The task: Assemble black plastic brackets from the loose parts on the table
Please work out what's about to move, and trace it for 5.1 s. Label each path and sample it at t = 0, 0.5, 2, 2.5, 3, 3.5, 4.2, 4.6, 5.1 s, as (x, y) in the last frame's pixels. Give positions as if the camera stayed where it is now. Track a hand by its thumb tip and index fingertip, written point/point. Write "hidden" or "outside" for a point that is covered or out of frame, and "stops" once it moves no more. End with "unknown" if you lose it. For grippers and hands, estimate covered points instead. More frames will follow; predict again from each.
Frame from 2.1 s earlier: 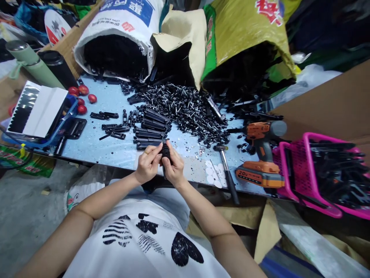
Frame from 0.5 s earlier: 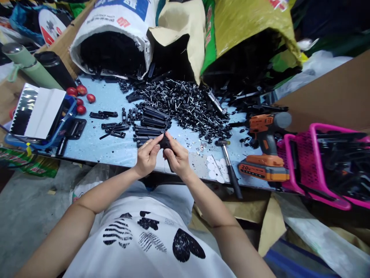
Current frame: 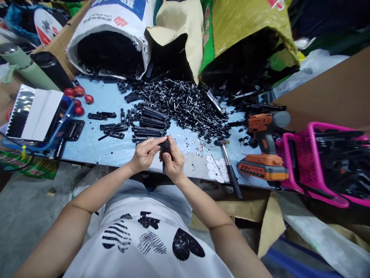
black plastic bracket base: (165, 148) (157, 159) (150, 157) (151, 158) (165, 158) (165, 158) (159, 156) (149, 155) (163, 156)
black plastic bracket arm: (213, 100) (213, 95) (173, 165) (174, 164) (188, 168) stops
left hand: (159, 148)/(167, 138) (152, 161)/(153, 150) (166, 170)/(162, 155) (172, 167)/(169, 154) (192, 127)/(193, 128) (172, 129)/(176, 118) (148, 148)/(146, 146) (148, 157)/(147, 148) (171, 160)/(173, 148)
right hand: (166, 154)/(169, 135) (210, 103)/(217, 95) (172, 167)/(173, 164) (175, 165)/(179, 163) (197, 149)/(198, 145) (202, 139)/(201, 135) (179, 160)/(176, 163) (152, 161)/(149, 151) (151, 166)/(153, 167)

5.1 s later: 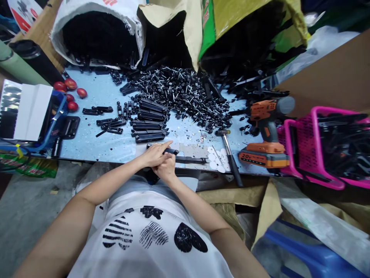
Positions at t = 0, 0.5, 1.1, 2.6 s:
black plastic bracket base: (164, 150) (165, 152) (158, 158) hidden
black plastic bracket arm: (190, 160) (183, 161) (176, 168) hidden
left hand: (173, 154)/(174, 142) (167, 160)/(167, 148) (161, 153)/(151, 154) (159, 204)/(169, 175)
right hand: (152, 161)/(155, 161) (182, 161)/(191, 158) (175, 165)/(184, 163) (152, 166)/(150, 160)

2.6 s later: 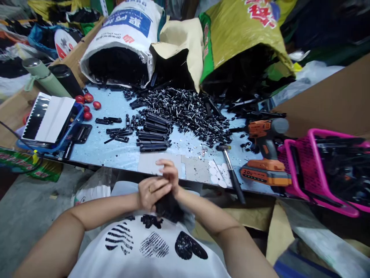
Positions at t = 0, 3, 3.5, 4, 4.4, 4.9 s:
orange cordless drill: (267, 151) (186, 103) (161, 97) (160, 109) (154, 119) (152, 131)
left hand: (159, 206)/(170, 180) (174, 142)/(166, 128) (174, 143)/(166, 128) (171, 149)/(160, 134) (168, 157)/(158, 141) (168, 158)/(159, 142)
right hand: (154, 171)/(152, 165) (176, 108)/(176, 106) (155, 108)/(156, 104) (149, 121)/(151, 117) (146, 133)/(147, 127) (144, 147)/(145, 142)

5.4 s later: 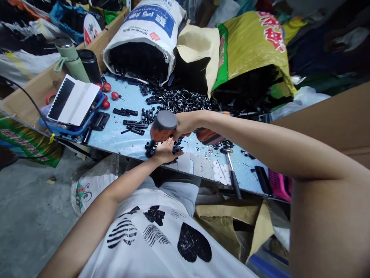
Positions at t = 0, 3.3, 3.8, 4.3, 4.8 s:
orange cordless drill: (188, 129) (261, 157) (256, 153) (263, 158) (263, 158)
bunch of assembled black brackets: (161, 151) (161, 151) (161, 151) (161, 151) (169, 138)
left hand: (183, 152)/(174, 138) (177, 158)/(177, 153) (174, 156)/(171, 151) (154, 152)/(152, 149) (165, 161)/(164, 162)
right hand: (172, 141)/(173, 136) (267, 143)/(270, 149) (271, 147)/(280, 147) (205, 130)/(204, 125) (175, 126)/(173, 118)

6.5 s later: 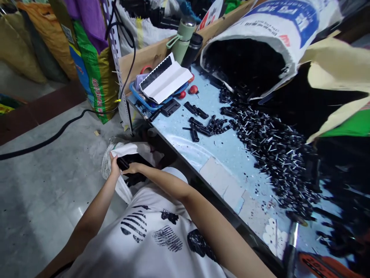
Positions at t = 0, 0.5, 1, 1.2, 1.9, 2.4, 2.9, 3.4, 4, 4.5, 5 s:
black plastic bracket base: hidden hidden hidden hidden hidden hidden hidden (298, 145) (262, 192) (263, 194) (276, 193)
small black plastic link: hidden hidden hidden hidden hidden hidden (226, 168) (231, 165) (251, 185) (251, 188) hidden
bunch of short black plastic links: (199, 128) (199, 128) (205, 127) (221, 125) stops
white woven sack: (124, 170) (131, 163) (136, 156) stops
right hand: (123, 168)/(125, 165) (159, 177)/(155, 167) (217, 173)/(207, 168) (233, 170)/(224, 167) (284, 122)/(277, 121) (285, 108)/(281, 105) unknown

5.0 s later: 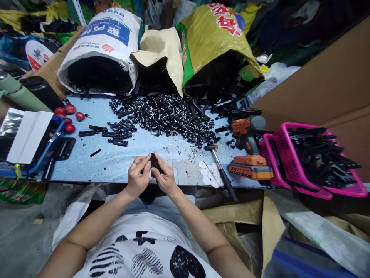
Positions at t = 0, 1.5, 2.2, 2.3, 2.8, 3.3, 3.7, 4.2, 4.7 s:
black plastic bracket base: (154, 163) (150, 166) (148, 168) (148, 168) (149, 166) (144, 165) (144, 165) (141, 166) (138, 169)
black plastic bracket arm: hidden (199, 105) (163, 149) (170, 154) (170, 154) (179, 153) (188, 153) (167, 177) (166, 172)
left hand: (148, 163)/(152, 154) (145, 168)/(149, 160) (145, 157)/(146, 159) (156, 167)/(159, 168) (152, 169)/(154, 163) (147, 167)/(151, 161) (147, 166)/(152, 161) (154, 167)/(155, 162) (156, 175)/(152, 165)
right hand: (153, 168)/(154, 152) (200, 112)/(203, 109) (184, 149)/(180, 145) (176, 150)/(166, 151) (174, 154)/(174, 153) (183, 146)/(200, 136) (184, 147)/(189, 139) (164, 178)/(167, 174) (158, 174)/(162, 171)

